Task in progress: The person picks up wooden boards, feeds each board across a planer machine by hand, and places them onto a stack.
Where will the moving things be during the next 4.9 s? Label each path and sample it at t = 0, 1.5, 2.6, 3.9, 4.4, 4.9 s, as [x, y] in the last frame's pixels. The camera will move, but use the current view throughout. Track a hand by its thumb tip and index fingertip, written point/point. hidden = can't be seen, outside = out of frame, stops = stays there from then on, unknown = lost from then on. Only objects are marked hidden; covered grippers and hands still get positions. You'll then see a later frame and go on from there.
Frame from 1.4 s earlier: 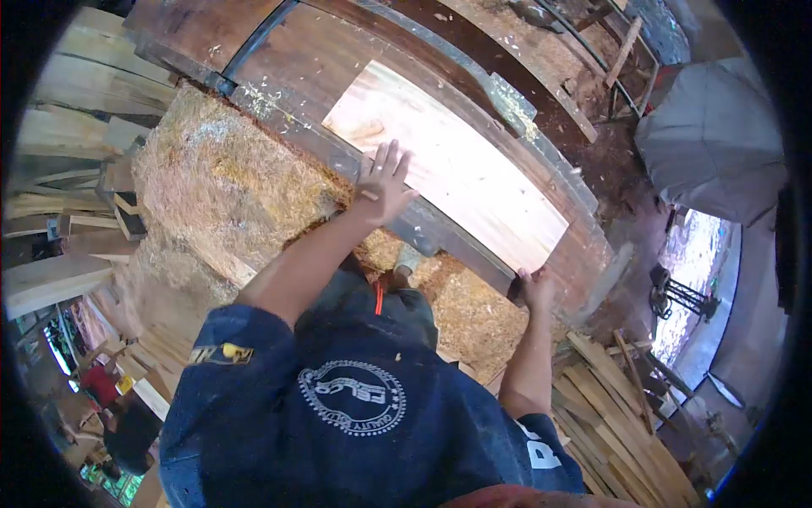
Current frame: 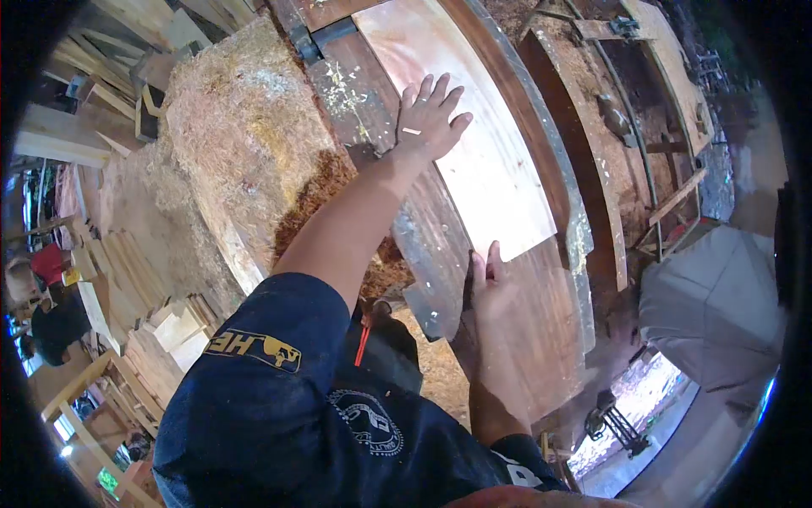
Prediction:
pale pinkish wooden board: [463, 127] [442, 73] [407, 26] outside hidden hidden
left hand: [466, 116]/[458, 87] [425, 47]/[420, 24] [391, 0]/outside outside unknown
right hand: [476, 258]/[495, 245] [444, 176]/[463, 165] [403, 92]/[420, 88] [466, 8]/[475, 9] unknown

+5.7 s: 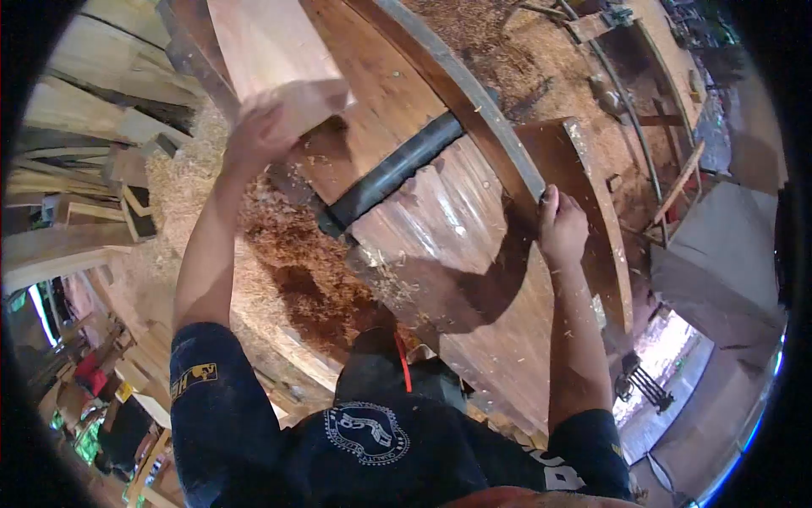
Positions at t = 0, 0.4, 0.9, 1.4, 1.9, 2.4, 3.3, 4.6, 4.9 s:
pale pinkish wooden board: [273, 44] [248, 73] [307, 296] [437, 444] [538, 493] [582, 500] [501, 506] outside outside
left hand: [290, 138]/[283, 101] [215, 141]/[237, 155] [313, 354]/[337, 344] [398, 364]/[411, 377] [565, 453]/[562, 459] [601, 479]/[602, 478] [529, 495]/[530, 490] [520, 498]/[513, 500] [521, 492]/[515, 495]
right hand: [552, 188]/[550, 204] [552, 189]/[553, 200] [368, 375]/[377, 345] [496, 488]/[502, 481] outside/[533, 507] outside [493, 504]/[491, 496] [514, 501]/[509, 501] [513, 495]/[510, 495]

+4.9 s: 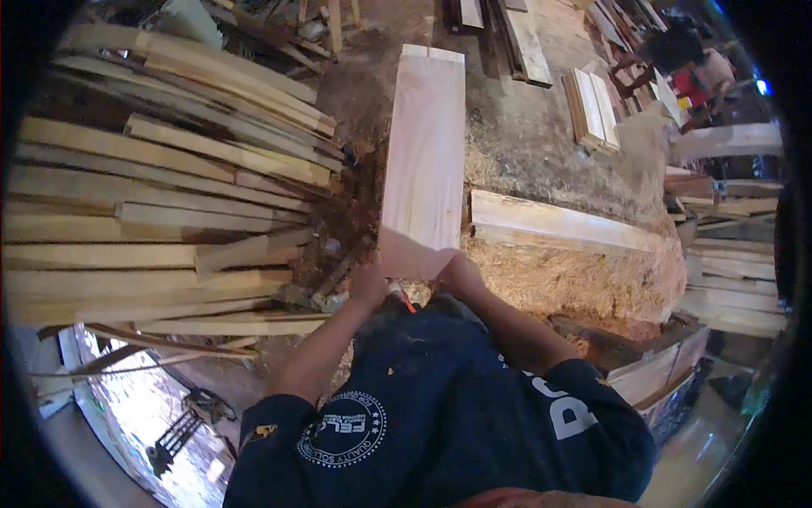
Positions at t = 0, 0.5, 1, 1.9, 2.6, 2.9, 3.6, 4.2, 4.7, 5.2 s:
pale pinkish wooden board: [424, 165] [427, 162] [426, 163] [400, 150] [431, 129] [431, 121] [431, 131] [434, 140] [461, 154] [427, 166]
longer wooden board with split end: [433, 53] [433, 53] [433, 53] [433, 53] [433, 53] [433, 53] [432, 56] [439, 56] [469, 75] [482, 137]
left hand: [390, 276]/[376, 253] [388, 269]/[378, 250] [393, 265]/[386, 247] [401, 229]/[375, 198] [407, 96]/[395, 94] [419, 87]/[402, 83] [413, 130]/[388, 125] [410, 137]/[393, 138] [449, 165]/[417, 155] [436, 283]/[430, 284]
right hand: [437, 273]/[438, 265] [445, 263]/[443, 264] [466, 284]/[464, 276] [554, 281]/[552, 286] [474, 122]/[479, 125] [452, 103]/[458, 107] [453, 117]/[462, 124] [456, 137]/[467, 144] [490, 159]/[481, 160] [484, 148]/[483, 152]

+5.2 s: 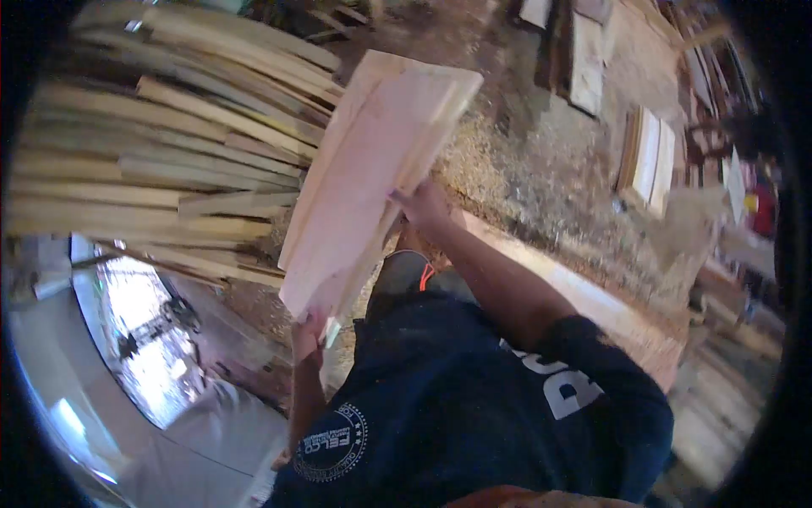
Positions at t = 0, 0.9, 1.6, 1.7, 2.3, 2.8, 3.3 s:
pale pinkish wooden board: [355, 184] [365, 182] [363, 167] [362, 169] [352, 161] [353, 163] [361, 165]
longer wooden board with split end: [409, 171] [502, 203] [437, 208] [428, 202] [403, 170] [399, 160] [408, 181]
left hand: [308, 308]/[312, 304] [321, 273]/[330, 275] [323, 267]/[324, 266] [324, 269]/[323, 269] [314, 269]/[312, 268] [294, 243]/[289, 244] [293, 242]/[291, 240]
right hand: [390, 191]/[397, 192] [532, 196]/[538, 195] [448, 165]/[456, 171] [436, 164]/[447, 170] [395, 150]/[414, 156] [387, 150]/[405, 153] [404, 164]/[419, 169]

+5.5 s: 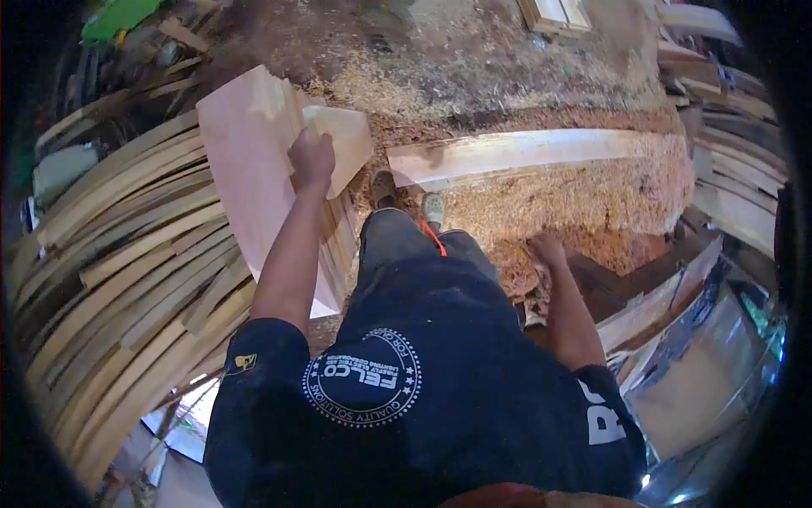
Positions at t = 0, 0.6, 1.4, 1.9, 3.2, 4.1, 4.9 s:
longer wooden board with split end: [337, 142] [345, 133] [764, 258] hidden hidden hidden hidden
pale yellowish board with dark streak: [549, 9] [549, 9] [549, 9] [549, 9] outside [637, 121] [565, 349]
left hand: [325, 133]/[316, 132] [331, 151]/[311, 128] [763, 354]/[755, 347] [682, 76]/[676, 76] [543, 10]/[542, 15] [610, 100]/[607, 110] [586, 330]/[587, 322]
right hand: [527, 241]/[530, 239] [530, 241]/[530, 241] [589, 239]/[585, 241] [580, 213]/[578, 215] [619, 101]/[615, 107] [656, 158]/[652, 156] [511, 376]/[500, 372]

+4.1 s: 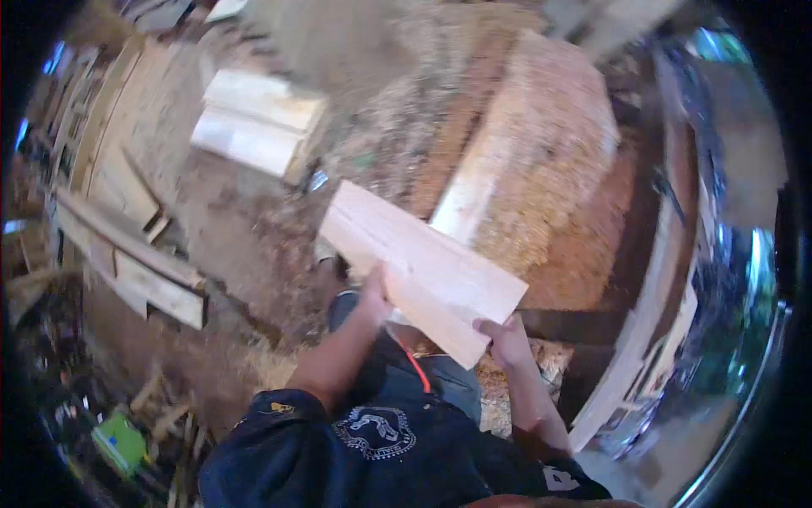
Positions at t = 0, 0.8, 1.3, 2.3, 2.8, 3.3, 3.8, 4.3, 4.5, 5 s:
pale yellowish board with dark streak: [421, 269] [592, 431] [620, 406] [630, 400] [599, 425] [590, 423] [589, 408] [638, 382] [653, 357] [676, 303]
left hand: [382, 261]/[396, 259] [588, 401]/[584, 395] [609, 396]/[621, 377] [566, 380]/[572, 359] [552, 371]/[550, 358] [556, 381]/[556, 367] [585, 406]/[592, 389] [620, 372]/[630, 347] [634, 350]/[642, 327] [655, 291]/[662, 269]
right hand: [477, 324]/[476, 305] [542, 473]/[535, 471] [563, 446]/[566, 450] [568, 443]/[587, 431] [545, 467]/[546, 465] [538, 464]/[525, 462] [546, 459]/[540, 463] [581, 426]/[585, 430] [598, 409]/[597, 415] [636, 355]/[633, 361]

